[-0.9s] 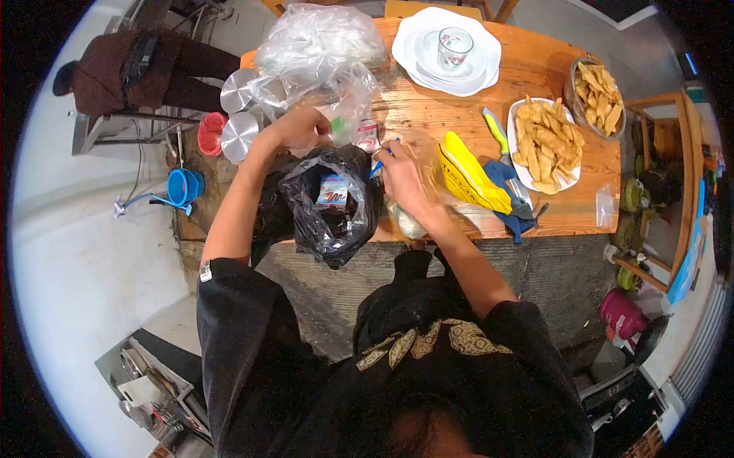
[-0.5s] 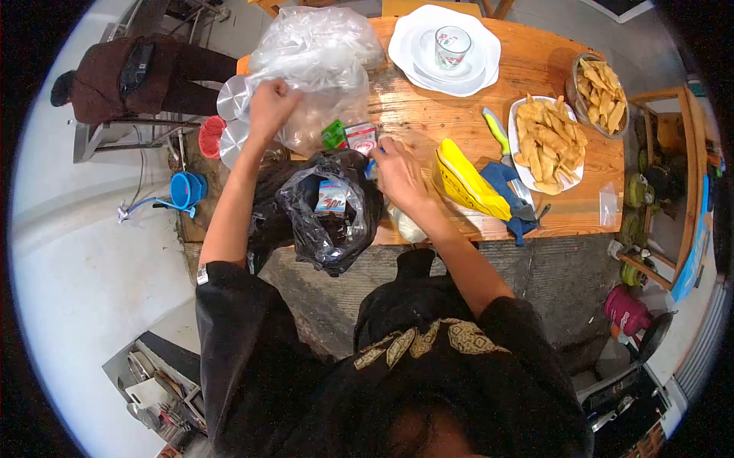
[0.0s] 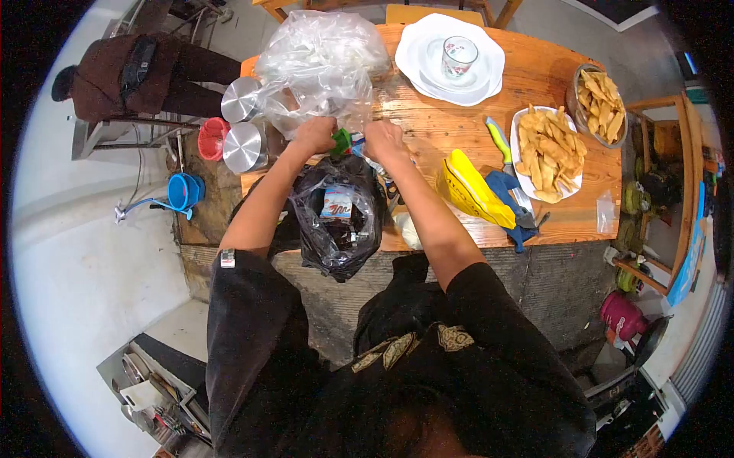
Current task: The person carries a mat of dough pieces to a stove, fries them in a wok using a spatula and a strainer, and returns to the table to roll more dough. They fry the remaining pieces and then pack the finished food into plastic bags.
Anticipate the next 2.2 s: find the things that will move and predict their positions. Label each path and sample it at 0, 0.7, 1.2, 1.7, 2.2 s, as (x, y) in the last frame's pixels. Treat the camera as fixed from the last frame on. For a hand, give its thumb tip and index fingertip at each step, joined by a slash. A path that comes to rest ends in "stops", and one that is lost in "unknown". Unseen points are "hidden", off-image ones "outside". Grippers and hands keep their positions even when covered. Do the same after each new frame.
small clear plastic packet with colorful label: (353, 144) (320, 110) (566, 379) (607, 336) (610, 230)
left hand: (330, 139)/(332, 131) (291, 80)/(290, 56) (547, 351)/(555, 328) (608, 323)/(613, 319) (607, 214)/(608, 210)
right hand: (373, 140)/(372, 137) (355, 142)/(354, 131) (574, 368)/(578, 366) (614, 331)/(618, 329) (619, 224)/(621, 220)

